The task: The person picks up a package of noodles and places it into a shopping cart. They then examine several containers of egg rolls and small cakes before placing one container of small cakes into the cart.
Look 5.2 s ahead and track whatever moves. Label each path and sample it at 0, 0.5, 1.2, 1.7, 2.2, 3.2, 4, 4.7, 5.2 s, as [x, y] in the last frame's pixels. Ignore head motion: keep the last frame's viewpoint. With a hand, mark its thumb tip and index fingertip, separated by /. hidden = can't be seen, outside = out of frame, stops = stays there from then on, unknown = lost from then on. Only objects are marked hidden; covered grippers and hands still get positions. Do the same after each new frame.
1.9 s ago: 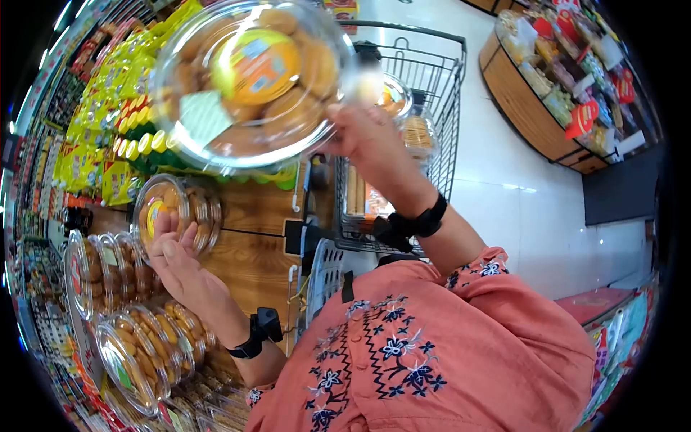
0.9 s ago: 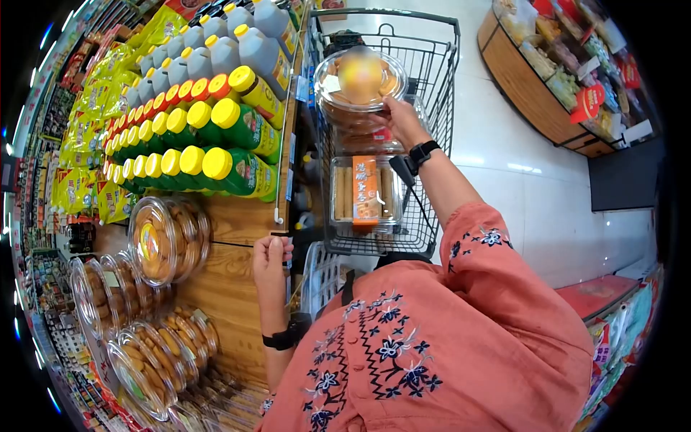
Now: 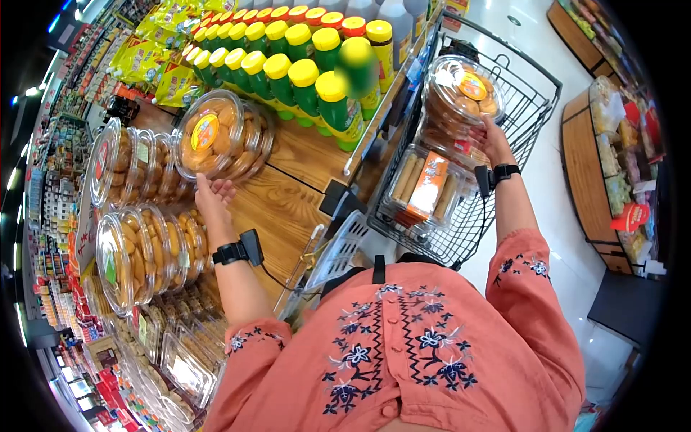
round clear tub of small cakes with yellow-orange label: [209, 134] [210, 134] [227, 170] [300, 194] [391, 188] [502, 171] [496, 159] stops
round clear tub of small cakes with yellow-orange label: [246, 140] [246, 140] [246, 140] [246, 140] [246, 140] [246, 140] [246, 140] [246, 140] [227, 141]
left hand: [199, 174]/[212, 179] [198, 170]/[205, 173] [209, 225]/[211, 222] [262, 242]/[263, 236] [334, 222]/[339, 220] [374, 203]/[376, 210] [352, 206]/[356, 213] [260, 194]/[271, 197] [213, 174]/[225, 177]
right hand: [483, 113]/[476, 124] [488, 114]/[480, 127] [450, 144]/[441, 148] [361, 202]/[353, 199] [436, 219]/[422, 208] [503, 199]/[494, 197] [498, 185]/[488, 183] [500, 196]/[488, 200] [417, 184]/[407, 193]

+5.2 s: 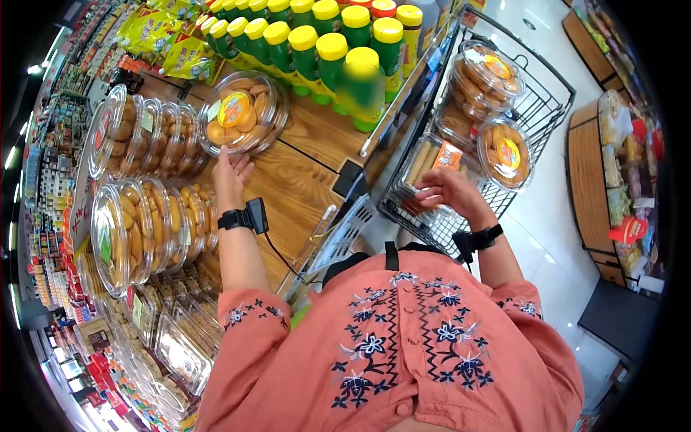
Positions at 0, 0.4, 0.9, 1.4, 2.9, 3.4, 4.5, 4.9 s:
round clear tub of small cakes with yellow-orange label: [240, 112] [242, 127] [330, 184] [423, 178] [512, 152] [510, 151] hidden hidden
round clear tub of small cakes with yellow-orange label: [275, 117] [275, 117] [275, 117] [275, 117] [302, 200] [458, 150] [527, 155] [526, 155]
left hand: [223, 147]/[234, 151] [220, 167]/[226, 166] [282, 213]/[286, 207] [278, 155]/[289, 161] [266, 238]/[272, 225] [419, 162]/[425, 157] [506, 144]/[497, 148] [504, 142]/[493, 148]
right hand: [438, 170]/[426, 179] [360, 167]/[355, 173] [382, 197]/[371, 195] [466, 216]/[454, 203] [527, 183]/[509, 189] [530, 194]/[518, 190] [549, 194]/[538, 185] [550, 193]/[537, 184]

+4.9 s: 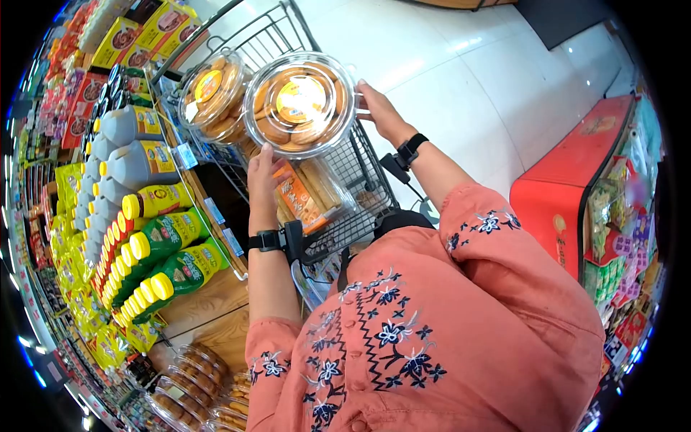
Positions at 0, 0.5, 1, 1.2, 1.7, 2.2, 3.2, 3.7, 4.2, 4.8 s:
round clear tub of small cakes with yellow-orange label: [300, 104] [298, 104] [296, 97] [298, 99] [299, 100] [297, 98] [293, 91] [289, 98] stops
left hand: [267, 146]/[275, 152] [270, 147]/[279, 153] [267, 141]/[278, 145] [264, 143]/[277, 148] [273, 159]/[288, 164] [279, 149]/[300, 147] [283, 143]/[302, 139] [258, 219]/[275, 211] [242, 367]/[246, 352] outside/[276, 426]
right hand: [362, 82]/[347, 91] [359, 81]/[346, 94] [357, 74]/[345, 88] [361, 74]/[350, 88] [360, 74]/[346, 91] [355, 70]/[343, 90] [358, 64]/[350, 83] [353, 135]/[355, 145] [256, 290]/[265, 286] [249, 392]/[256, 387]

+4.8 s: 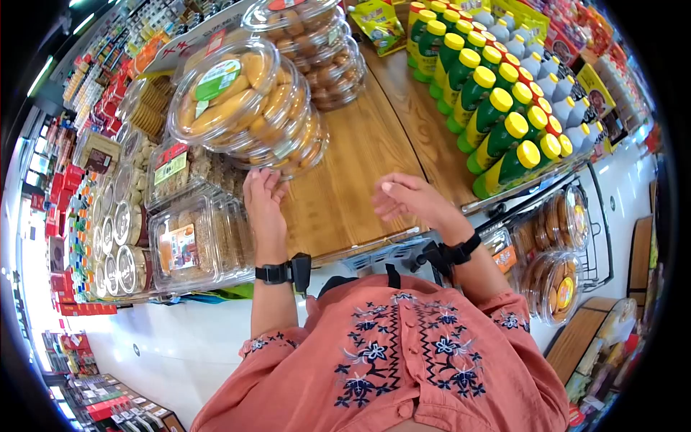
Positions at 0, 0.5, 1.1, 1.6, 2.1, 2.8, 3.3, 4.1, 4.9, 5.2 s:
left hand: [254, 175]/[260, 169] [214, 167]/[218, 156] [234, 171]/[237, 165] [269, 175]/[277, 176] [270, 172]/[278, 174] [275, 171]/[281, 173] [275, 169]/[280, 174] [273, 170]/[281, 174] [278, 172]/[284, 174] [281, 178]/[287, 181]
right hand: [388, 184]/[379, 190] [317, 113]/[310, 121] [321, 83]/[320, 92] [340, 140]/[341, 147] [337, 157]/[337, 165] [368, 196]/[363, 198] [381, 202]/[380, 210] [381, 203]/[377, 209] [381, 198]/[379, 204] [381, 192]/[378, 199]

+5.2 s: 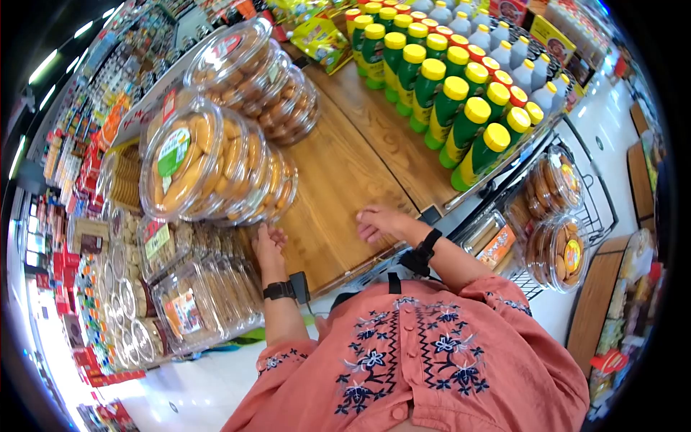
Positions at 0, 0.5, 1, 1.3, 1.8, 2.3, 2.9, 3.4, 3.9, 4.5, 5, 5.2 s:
round clear tub of banana cakes with green label: [181, 159] [181, 159] [180, 159] [181, 160] [180, 159] [182, 155] [310, 250] [290, 253] [290, 253] hidden hidden hidden
round clear tub of banana cakes with green label: [221, 166] [221, 166] [221, 166] [221, 166] [221, 166] [221, 166] [221, 166] [221, 166] [208, 174] [295, 251] stops
round clear tub of banana cakes with green label: hidden hidden hidden hidden hidden hidden [233, 194] [233, 194] [233, 194] [233, 194] [233, 194] [219, 168]
left hand: [262, 224]/[268, 226] [181, 238]/[180, 229] [152, 210]/[157, 206] [151, 213]/[158, 205] [156, 206]/[160, 201] [154, 205]/[160, 204] [269, 277]/[274, 282] [209, 233]/[202, 231] [189, 232]/[192, 233] [282, 302]/[286, 306] [248, 271]/[232, 265] [209, 219]/[213, 220]
right hand: [358, 216]/[358, 222] [312, 184]/[310, 192] [227, 133]/[229, 139] [229, 121]/[232, 129] [213, 119]/[223, 131] [215, 123]/[226, 129] [355, 222]/[360, 221] [302, 172]/[312, 176] [249, 144]/[260, 146] [340, 234]/[351, 230] [304, 169]/[313, 174] [259, 140]/[267, 147]

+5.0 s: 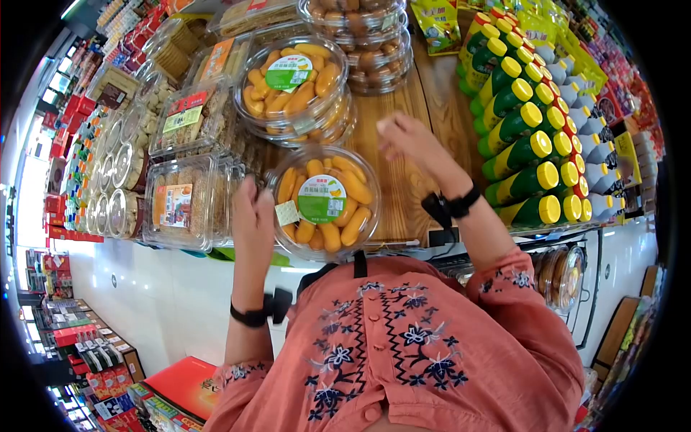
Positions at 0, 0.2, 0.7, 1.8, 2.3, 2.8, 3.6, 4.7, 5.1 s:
round clear tub of banana cakes with green label: [290, 80] [290, 78] [302, 87] [316, 192] [317, 201] hidden hidden hidden hidden
round clear tub of banana cakes with green label: [300, 122] [300, 122] hidden [290, 92] [291, 78] [309, 194] [309, 205] [304, 216] [303, 218]
round clear tub of banana cakes with green label: hidden hidden hidden hidden [302, 131] [302, 131] [303, 104] [335, 103] [366, 107]
left hand: [267, 194]/[251, 180] [252, 122]/[254, 124] [254, 136]/[264, 141] [273, 243]/[275, 250] [268, 238]/[275, 248] [230, 233]/[258, 216] [246, 231]/[247, 219] [236, 239]/[246, 225] [236, 237]/[247, 223]
right hand: [378, 127]/[379, 135] [347, 74]/[349, 85] [361, 89]/[368, 97] [329, 87]/[329, 97] [350, 79]/[348, 88] [359, 146]/[369, 157] [340, 104]/[340, 111] [370, 126]/[362, 127] [397, 139]/[388, 137]

